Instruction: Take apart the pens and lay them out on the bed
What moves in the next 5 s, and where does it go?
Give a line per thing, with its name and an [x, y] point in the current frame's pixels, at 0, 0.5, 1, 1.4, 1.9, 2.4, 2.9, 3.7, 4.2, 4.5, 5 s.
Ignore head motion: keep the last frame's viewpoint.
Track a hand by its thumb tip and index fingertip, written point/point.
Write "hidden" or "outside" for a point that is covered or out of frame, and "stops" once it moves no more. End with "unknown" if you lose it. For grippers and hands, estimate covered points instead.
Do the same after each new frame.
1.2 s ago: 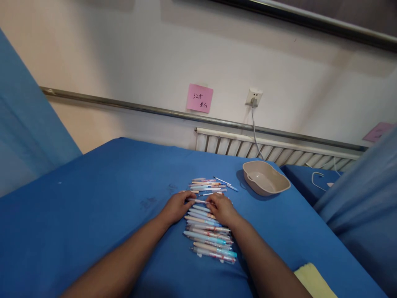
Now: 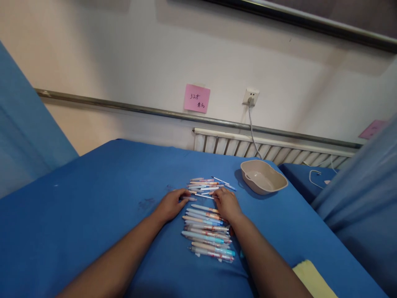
light blue pen: [203, 208] [203, 208] [203, 198] [200, 201] [200, 200] [200, 200] [197, 198] [196, 200] [191, 199] [190, 199] hidden
left hand: [189, 199]/[191, 196] [187, 195]/[189, 194] [193, 203]/[197, 192] [194, 202]/[198, 199] [195, 201]/[198, 193] [192, 198]/[196, 194] [191, 198]/[195, 198] [192, 199]/[195, 198] [187, 197]/[189, 195] [189, 200]/[192, 197] [191, 201]/[194, 201]
right hand: [217, 198]/[212, 195] [211, 212]/[209, 209] [209, 203]/[206, 202] [208, 202]/[206, 204] [209, 203]/[209, 205] [210, 202]/[209, 203] [215, 199]/[215, 200] [211, 198]/[211, 199] [214, 199]/[214, 199] [214, 200]/[214, 198] [209, 214]/[208, 212]

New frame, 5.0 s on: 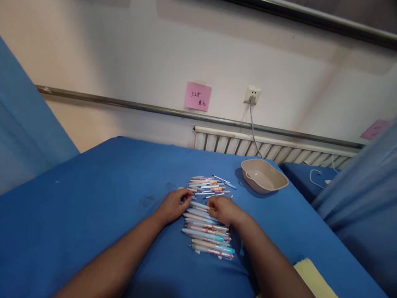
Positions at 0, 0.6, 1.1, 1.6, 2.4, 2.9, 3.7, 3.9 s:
white patterned pen: [202, 214] [202, 214] [202, 214] [202, 214] [202, 214] [202, 209] [201, 202] [200, 201]
left hand: [191, 199]/[195, 199] [195, 198]/[197, 198] [195, 200]/[198, 189] [194, 201]/[197, 198] [195, 203]/[197, 201] [189, 205]/[194, 198] [195, 204]/[198, 200] [196, 200]/[198, 200]
right hand: [209, 212]/[208, 210] [208, 203]/[208, 203] [208, 204]/[208, 203] [211, 202]/[211, 201] [208, 204]/[207, 203] [211, 209]/[210, 205] [210, 206]/[209, 205] [208, 204]/[206, 203]

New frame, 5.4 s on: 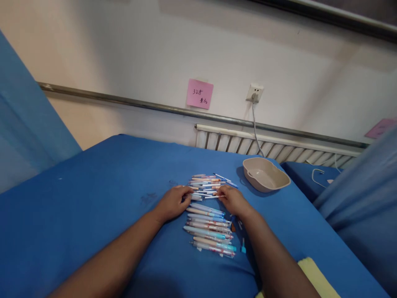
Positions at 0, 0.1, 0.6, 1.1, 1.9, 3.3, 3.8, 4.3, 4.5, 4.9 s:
pale pen with blue end: [207, 209] [207, 209] [207, 209] [207, 209] [207, 209] [205, 200] [203, 200] [199, 200] [199, 200] [192, 195]
left hand: [191, 197]/[195, 195] [192, 198]/[195, 196] [196, 201]/[200, 194] [196, 198]/[198, 198] [193, 197]/[196, 197] [198, 199]/[202, 194] [198, 201]/[202, 191] [194, 202]/[199, 198] [195, 202]/[200, 197] [189, 196]/[193, 189]
right hand: [221, 199]/[216, 197] [220, 199]/[216, 197] [219, 194]/[217, 192] [214, 199]/[210, 198] [216, 204]/[214, 200] [210, 204]/[211, 203] [211, 204]/[212, 203] [223, 200]/[222, 197] [219, 198]/[219, 197] [219, 202]/[216, 199]

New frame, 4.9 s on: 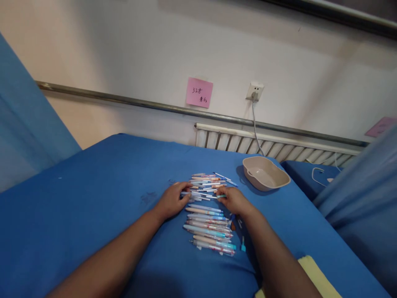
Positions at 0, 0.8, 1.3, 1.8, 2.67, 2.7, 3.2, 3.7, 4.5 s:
translucent white pen: [205, 208] [204, 207] [202, 198] [201, 196] [202, 198] [200, 198] hidden hidden hidden
beige and blue pen: [203, 212] [203, 212] [203, 212] [203, 212] [203, 212] [203, 212] [203, 212] [205, 211] [205, 200]
left hand: [189, 195]/[193, 188] [192, 200]/[198, 195] [198, 201]/[201, 199] [196, 194]/[200, 186] [198, 202]/[203, 198] [197, 202]/[202, 198] [195, 203]/[200, 199] [198, 207]/[199, 207] [198, 198]/[202, 188]
right hand: [219, 201]/[216, 198] [213, 209]/[208, 207] [210, 198]/[208, 198] [211, 198]/[210, 197] [210, 195]/[209, 194] [211, 194]/[211, 193] [217, 199]/[217, 197] [210, 215]/[206, 212] [210, 202]/[211, 200]

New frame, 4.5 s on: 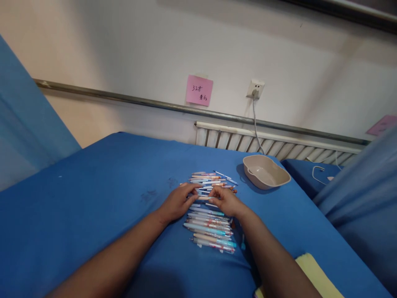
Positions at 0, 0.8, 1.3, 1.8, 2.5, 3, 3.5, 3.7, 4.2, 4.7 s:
beige and blue pen: [205, 199] [202, 196] [196, 193] hidden hidden hidden hidden hidden hidden hidden
left hand: [198, 197]/[202, 187] [195, 193]/[199, 188] [195, 195]/[197, 193] [202, 206]/[207, 201] [200, 198]/[199, 201] [199, 196]/[198, 192] [196, 203]/[204, 195] [200, 201]/[203, 201] [196, 196]/[199, 194] [197, 198]/[201, 197]
right hand: [210, 201]/[211, 199] [211, 199]/[212, 198] [221, 199]/[222, 198] [215, 202]/[215, 200] [217, 195]/[219, 194] [214, 197]/[216, 198] [214, 198]/[217, 198] [211, 200]/[213, 199] [215, 208]/[212, 206] [212, 210]/[206, 206]

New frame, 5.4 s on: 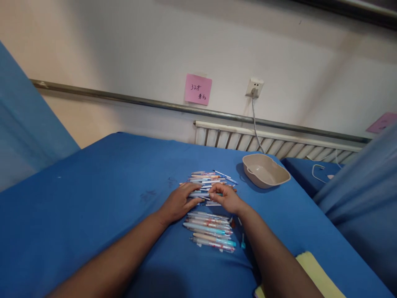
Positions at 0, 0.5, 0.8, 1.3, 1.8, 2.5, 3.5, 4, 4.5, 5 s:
white pen with dark tip: [207, 215] [207, 215] [207, 215] [207, 215] [207, 215] [207, 215] [205, 198] stops
right hand: [209, 196]/[210, 197] [210, 195]/[210, 194] [211, 195]/[211, 194] [218, 189]/[219, 189] [211, 190]/[211, 189] [216, 201]/[215, 198] [209, 199]/[213, 201] stops

